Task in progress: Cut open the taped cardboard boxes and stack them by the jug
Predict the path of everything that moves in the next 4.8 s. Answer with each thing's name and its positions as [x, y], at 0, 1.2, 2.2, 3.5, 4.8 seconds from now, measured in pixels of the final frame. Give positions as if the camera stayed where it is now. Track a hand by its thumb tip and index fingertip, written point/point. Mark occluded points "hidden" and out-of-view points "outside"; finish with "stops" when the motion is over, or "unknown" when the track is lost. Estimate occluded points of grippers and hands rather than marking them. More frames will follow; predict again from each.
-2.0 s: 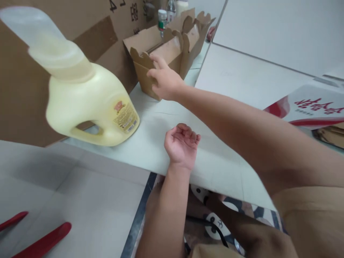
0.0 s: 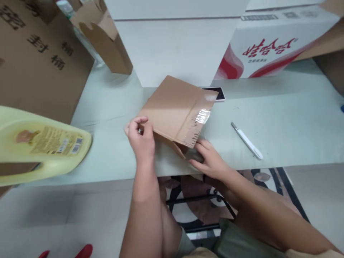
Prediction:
small brown cardboard box: [176, 116] [195, 103] [197, 141] [201, 142] [201, 142]
left hand: [148, 123]/[147, 121] [166, 125]/[165, 128] [149, 133]/[167, 123] [177, 122]/[175, 117] [210, 145]/[213, 140]
right hand: [190, 160]/[185, 148] [243, 131]/[231, 132] [256, 136]/[244, 135] [247, 154]/[234, 145] [244, 153]/[234, 148]

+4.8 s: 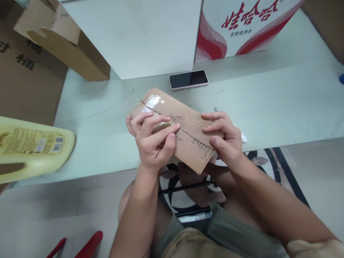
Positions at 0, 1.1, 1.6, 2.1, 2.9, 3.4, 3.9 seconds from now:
small brown cardboard box: [176, 131] [166, 130] [140, 127] [173, 100] [168, 102] [166, 110] [173, 109]
left hand: [173, 133]/[180, 128] [147, 127]/[159, 122] [91, 131]/[112, 121] [103, 142]/[150, 116] [130, 113]/[147, 108] unknown
right hand: [208, 138]/[202, 134] [200, 123]/[185, 130] [195, 142]/[186, 122] [210, 149]/[217, 119] [201, 146]/[186, 127] [205, 140]/[198, 120] [197, 141]/[190, 119]

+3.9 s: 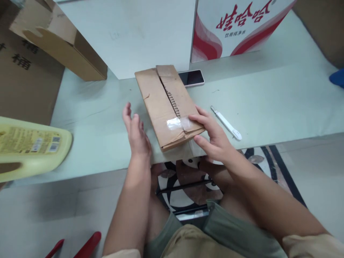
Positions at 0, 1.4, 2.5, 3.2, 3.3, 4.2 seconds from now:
small brown cardboard box: [168, 108] [169, 111] [174, 113] [167, 108] [167, 108] [163, 104]
white utility knife: [226, 123] [263, 129] [270, 151] [209, 123] [207, 123] hidden
right hand: [191, 139]/[185, 118] [234, 127]/[230, 116] [236, 130]/[231, 130] [214, 124]/[204, 112] [213, 124]/[204, 113] [195, 130]/[190, 117]

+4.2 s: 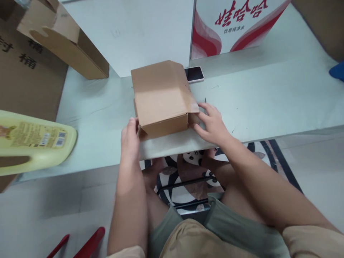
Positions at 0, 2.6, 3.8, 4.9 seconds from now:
small brown cardboard box: [163, 99] [177, 135] outside [288, 34]
left hand: [130, 116]/[141, 119] [136, 115]/[146, 122] [132, 110]/[135, 112] [86, 123]/[98, 124]
right hand: [194, 124]/[190, 112] [205, 111]/[207, 99] outside [175, 94]/[173, 94]

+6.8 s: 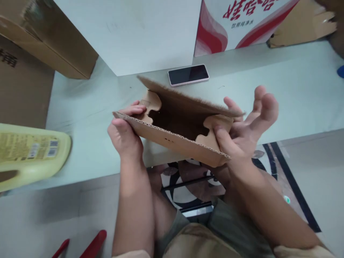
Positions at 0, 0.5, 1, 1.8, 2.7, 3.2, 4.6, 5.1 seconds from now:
small brown cardboard box: [180, 125] [185, 132] [163, 107] [176, 107] [165, 114] stops
left hand: [103, 115]/[140, 113] [151, 120]/[149, 112] [110, 117]/[115, 110] unknown
right hand: [216, 126]/[244, 91] [225, 141]/[216, 139] [214, 131]/[195, 124] [208, 142]/[196, 127] [186, 152]/[178, 136] [190, 145]/[178, 138] [190, 145]/[177, 139] [210, 129]/[203, 124]

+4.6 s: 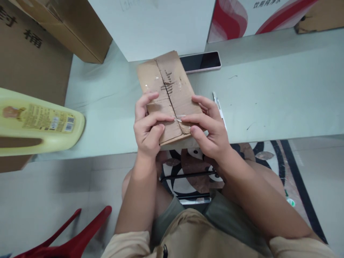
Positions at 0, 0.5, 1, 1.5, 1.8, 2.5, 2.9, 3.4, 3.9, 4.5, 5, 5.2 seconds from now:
white utility knife: [220, 111] [220, 111] [213, 109] [219, 107] [264, 103] [234, 151] [215, 168] [211, 162] [207, 156] [225, 150] stops
right hand: [191, 127]/[180, 122] [214, 114]/[208, 110] [213, 119]/[213, 107] [217, 112]/[213, 102] [240, 103]/[237, 93] [208, 143]/[188, 128] [196, 144]/[181, 142] [188, 145]/[175, 134] [187, 141]/[176, 131] [197, 134]/[187, 129] [199, 137]/[188, 133] [197, 137]/[186, 132]

